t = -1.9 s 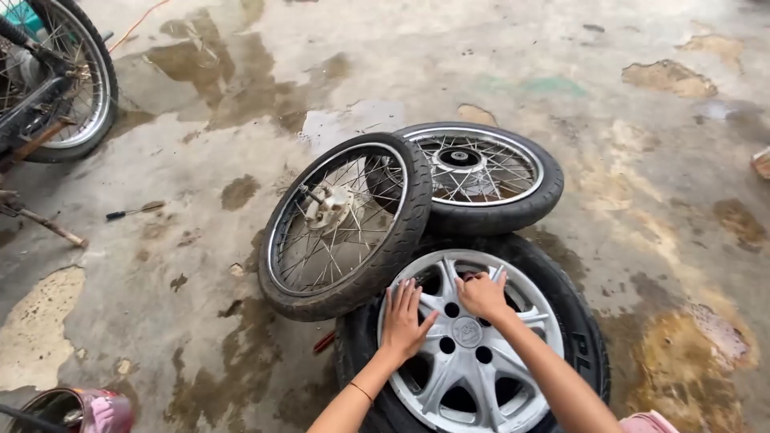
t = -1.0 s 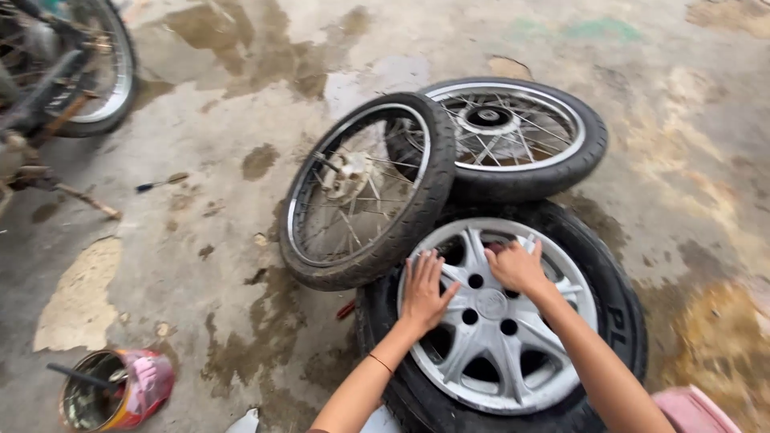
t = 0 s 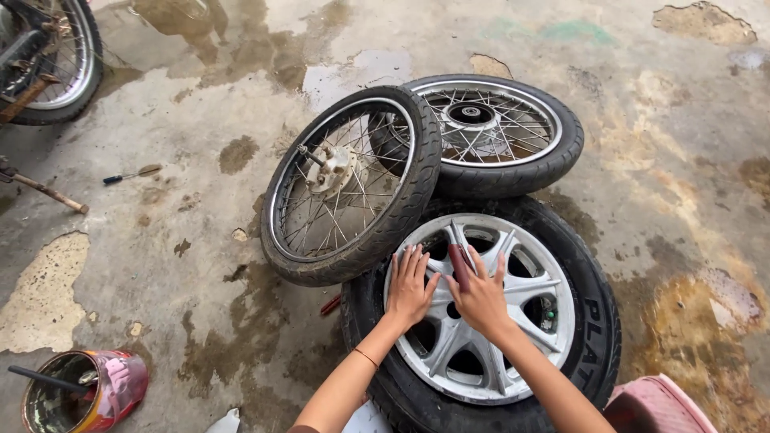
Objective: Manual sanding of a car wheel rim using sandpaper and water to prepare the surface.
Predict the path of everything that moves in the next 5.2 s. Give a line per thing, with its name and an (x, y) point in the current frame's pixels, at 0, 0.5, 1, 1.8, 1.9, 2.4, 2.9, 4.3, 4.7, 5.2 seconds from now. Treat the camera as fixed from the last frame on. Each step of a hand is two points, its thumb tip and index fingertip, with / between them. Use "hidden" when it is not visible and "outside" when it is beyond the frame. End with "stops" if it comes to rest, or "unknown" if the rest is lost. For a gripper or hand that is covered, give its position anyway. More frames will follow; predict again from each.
left hand: (441, 275)/(429, 254) (436, 275)/(427, 256) (435, 275)/(427, 254) (436, 276)/(426, 256) (437, 276)/(425, 257) (436, 277)/(424, 258) (436, 276)/(425, 257) (439, 277)/(425, 256) (436, 277)/(427, 255) (429, 278)/(414, 245)
right hand: (445, 276)/(454, 261) (441, 269)/(449, 249) (434, 289)/(452, 254) (431, 292)/(450, 262) (431, 291)/(450, 262) (438, 289)/(451, 264) (439, 288)/(451, 264) (442, 289)/(452, 265) (447, 294)/(451, 263) (447, 294)/(453, 263)

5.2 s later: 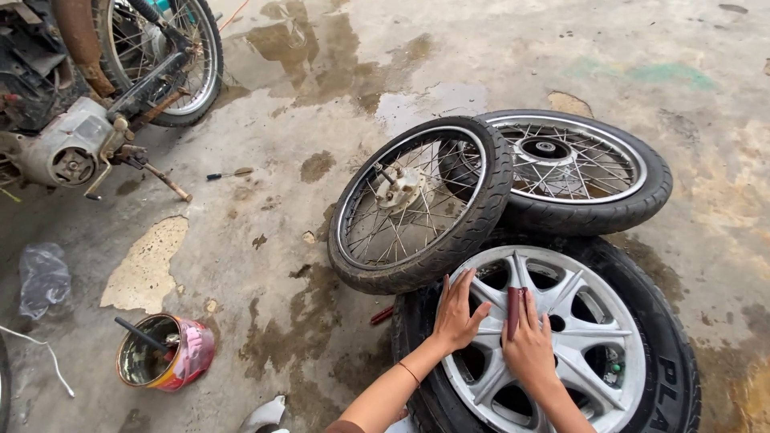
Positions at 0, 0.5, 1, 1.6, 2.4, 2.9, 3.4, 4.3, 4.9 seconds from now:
left hand: (488, 304)/(475, 270) (485, 302)/(469, 265) (487, 304)/(470, 266) (484, 306)/(481, 279) (491, 330)/(475, 281) (489, 327)/(474, 281) (490, 329)/(474, 281) (492, 334)/(476, 284) (492, 337)/(478, 286)

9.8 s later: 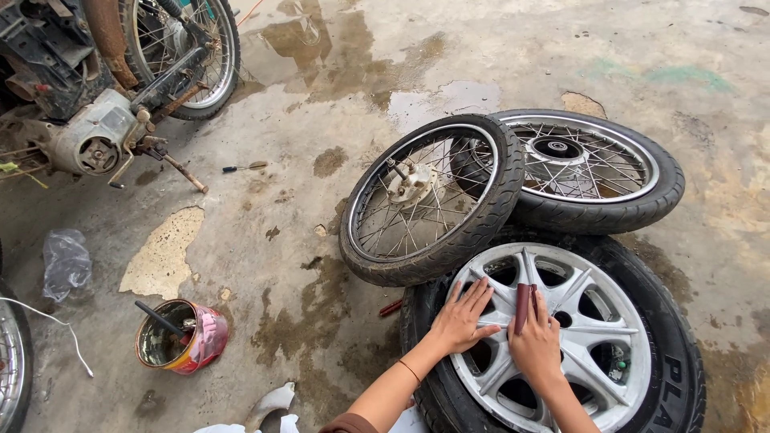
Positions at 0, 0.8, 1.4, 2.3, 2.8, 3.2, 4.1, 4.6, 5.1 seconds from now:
folded reddish-brown sandpaper: (523, 307) (639, 285) (536, 317) (541, 296) (536, 302) (539, 300) (532, 271) hidden hidden
left hand: (500, 330)/(493, 287) (498, 318)/(481, 270) (492, 327)/(476, 285) (485, 334)/(466, 288) (487, 342)/(470, 294) (485, 341)/(468, 293) (477, 345)/(463, 297) (486, 344)/(470, 294) (486, 343)/(472, 296)
right hand: (510, 321)/(524, 292) (622, 289)/(639, 281) (514, 330)/(536, 296) (529, 304)/(542, 281) (524, 312)/(539, 284) (531, 307)/(541, 285) (521, 287)/(530, 259) unknown

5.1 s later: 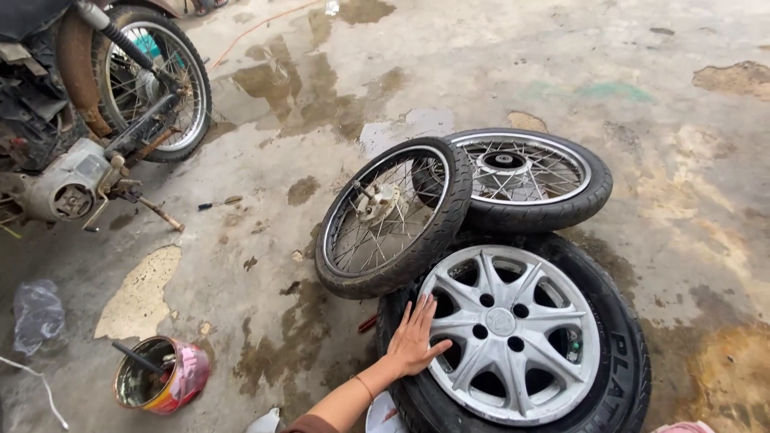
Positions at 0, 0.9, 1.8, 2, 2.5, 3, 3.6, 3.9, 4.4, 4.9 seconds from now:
folded reddish-brown sandpaper: hidden (497, 274) (495, 269) (491, 266) (488, 266) (499, 265) (477, 268) stops
right hand: (725, 361)/(716, 360) (486, 283)/(495, 259) (492, 280)/(491, 263) (489, 278)/(487, 258) (489, 275)/(487, 248) (495, 277)/(500, 265) (467, 277)/(477, 250) (479, 280)/(476, 253) stops

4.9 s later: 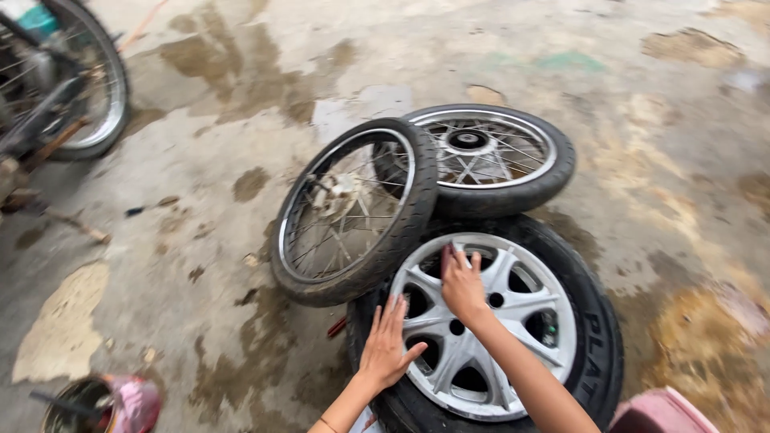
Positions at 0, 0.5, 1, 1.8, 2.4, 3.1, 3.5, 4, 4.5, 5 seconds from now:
folded reddish-brown sandpaper: (448, 260) (447, 261) (458, 278) (449, 256) (455, 267) (461, 278) (472, 303) (437, 277) (452, 285) (659, 383)
right hand: (450, 274)/(448, 244) (455, 276)/(451, 245) (462, 290)/(457, 259) (434, 268)/(449, 241) (442, 279)/(452, 248) (445, 290)/(455, 259) (464, 313)/(466, 293) (431, 289)/(425, 263) (447, 298)/(440, 270) (642, 386)/(658, 389)

